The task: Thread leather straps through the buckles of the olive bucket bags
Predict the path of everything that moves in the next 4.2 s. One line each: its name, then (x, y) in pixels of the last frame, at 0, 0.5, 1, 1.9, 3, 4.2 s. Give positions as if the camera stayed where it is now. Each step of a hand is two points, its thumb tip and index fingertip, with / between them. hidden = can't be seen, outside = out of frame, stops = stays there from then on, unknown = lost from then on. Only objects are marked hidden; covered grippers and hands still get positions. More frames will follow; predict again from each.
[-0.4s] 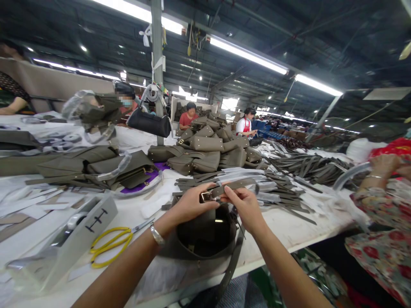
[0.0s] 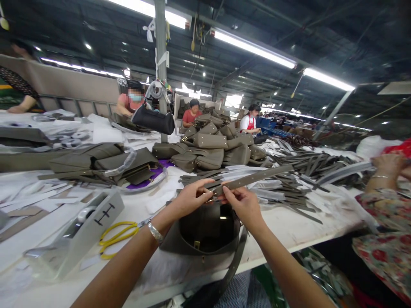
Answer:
olive leather strap with plastic wrap: (250, 178) (253, 178) (270, 182) (232, 188) (225, 188) (220, 188)
left hand: (214, 195)/(215, 182) (215, 198)/(216, 181) (213, 198)/(214, 187) (204, 199)/(202, 189) (194, 204)/(197, 194) (195, 208)/(192, 199)
right hand: (223, 189)/(220, 193) (223, 191)/(220, 190) (226, 188)/(223, 185) (232, 187)/(235, 196) (207, 200)/(202, 190) (199, 198)/(198, 197)

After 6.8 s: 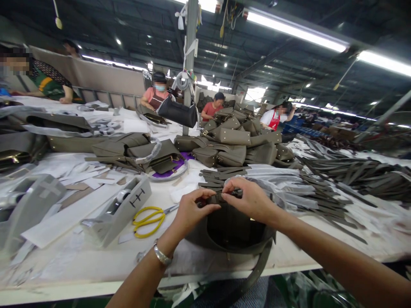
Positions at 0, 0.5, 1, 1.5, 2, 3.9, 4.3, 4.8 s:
olive bucket bag: (234, 229) (236, 232) (235, 231) (236, 232) (232, 226) (249, 243) (256, 247) (258, 247)
olive leather strap with plastic wrap: (254, 186) (255, 188) (257, 188) (253, 184) (251, 180) hidden (297, 181) (306, 182)
left hand: (219, 208)/(215, 197) (225, 211)/(221, 201) (224, 210)/(221, 199) (213, 201)/(211, 189) (162, 201)/(154, 191) (254, 203)/(252, 204) (259, 203)/(251, 207) (260, 206)/(253, 211)

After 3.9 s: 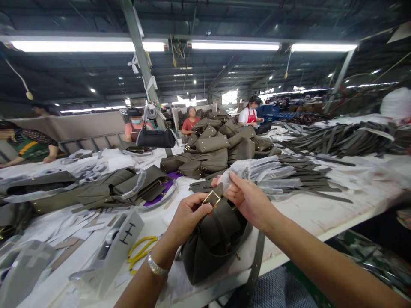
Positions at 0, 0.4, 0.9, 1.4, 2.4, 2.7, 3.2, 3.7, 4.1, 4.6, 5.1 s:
olive bucket bag: (215, 240) (216, 241) (219, 241) (219, 245) (215, 245) (218, 245) (221, 245) (223, 239) (254, 246) (281, 235) (283, 241)
olive leather strap with plastic wrap: hidden (239, 173) (244, 172) (243, 170) (234, 165) (236, 164) (228, 161) (240, 165) (221, 173) (232, 183) (240, 193)
left hand: (213, 202)/(216, 204) (217, 201)/(215, 207) (220, 203)/(219, 209) (220, 198)/(217, 192) (201, 202)/(206, 198) (198, 208)/(203, 205) (194, 215)/(197, 212) (193, 213)/(212, 207) (226, 246)/(225, 235) (259, 237)/(251, 233) (278, 248)/(253, 249)

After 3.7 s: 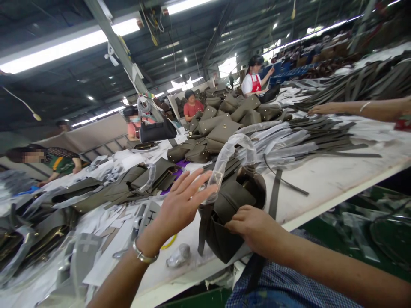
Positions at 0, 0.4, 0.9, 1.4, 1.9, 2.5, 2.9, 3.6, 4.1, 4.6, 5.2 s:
olive bucket bag: (231, 214) (260, 217) (288, 203) (291, 208) (290, 206) (292, 205) (294, 203) (268, 197) (230, 214) (226, 214) (223, 218)
olive leather strap with plastic wrap: (236, 140) (217, 152) (230, 161) (239, 169) (240, 166) (242, 168) (238, 176) (225, 178) (201, 213) (181, 208) (166, 211)
awl with white handle: hidden hidden hidden hidden hidden hidden hidden hidden (248, 174) (261, 165) (270, 205)
left hand: (196, 195)/(212, 187) (232, 220)/(230, 210) (265, 208)/(257, 205) (285, 215)/(259, 219) (276, 221)/(260, 213) (279, 220)/(263, 213) (285, 217)/(269, 215) (265, 206)/(251, 206) (241, 189)/(236, 194) (238, 194)/(235, 198) (239, 202)/(237, 204)
right hand: (236, 229)/(227, 233) (269, 199)/(256, 204) (299, 222)/(294, 213) (289, 234)/(286, 232) (290, 234)/(288, 235) (290, 228)/(291, 233) (298, 225)/(303, 221) (281, 209)/(279, 202) (251, 176)/(248, 177) (263, 174)/(259, 170) (257, 206)/(254, 209)

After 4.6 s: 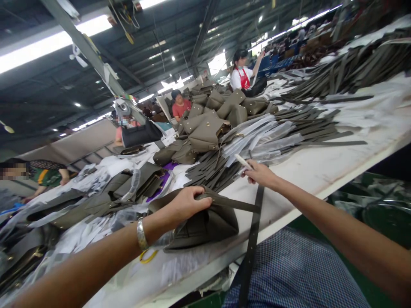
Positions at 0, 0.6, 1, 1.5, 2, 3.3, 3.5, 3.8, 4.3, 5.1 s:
olive bucket bag: (199, 224) (195, 230) (186, 233) (181, 229) (192, 226) (192, 228) (191, 229) (189, 229) (185, 235) (187, 229)
olive leather strap with plastic wrap: (145, 224) (122, 231) (116, 235) (114, 240) (127, 230) (120, 242) (120, 244) (116, 247) (112, 257) (115, 252)
awl with white handle: (244, 163) (243, 211) (233, 222) (227, 235) (236, 222) (251, 230) (250, 236) (247, 242) (242, 259) (244, 235)
left hand: (212, 200)/(211, 204) (213, 209)/(212, 211) (212, 213)/(209, 217) (210, 220)/(206, 226) (211, 214)/(207, 220) (215, 231)/(217, 226) (216, 233)/(217, 227) (215, 235)/(214, 231) (217, 242)/(204, 250) (211, 241)/(207, 244)
right hand: (246, 173)/(242, 169) (228, 214)/(228, 217) (227, 224)/(226, 227) (221, 228)/(219, 229) (223, 219)/(222, 221) (235, 227)/(231, 229) (234, 233)/(230, 234) (232, 240)/(229, 243) (231, 255)/(224, 254) (229, 234)/(228, 240)

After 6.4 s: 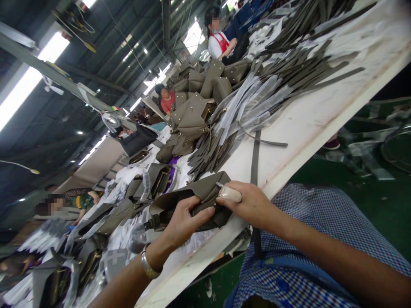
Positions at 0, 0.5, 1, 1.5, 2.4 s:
olive bucket bag: (191, 202) (193, 203) (191, 203) (188, 209) (185, 212)
olive leather strap with plastic wrap: (137, 231) (135, 234) (132, 241) (128, 248) (127, 252)
awl with white handle: (229, 193) (237, 192) (243, 212) (239, 231) (244, 227)
left hand: (214, 208)/(217, 200) (214, 205)/(215, 203) (213, 209)/(213, 214) (213, 212)/(212, 218) (217, 222)/(208, 233)
right hand: (221, 199)/(225, 201) (227, 196)/(223, 188) (224, 213)/(220, 217) (232, 227)/(218, 225) (228, 228)/(221, 230)

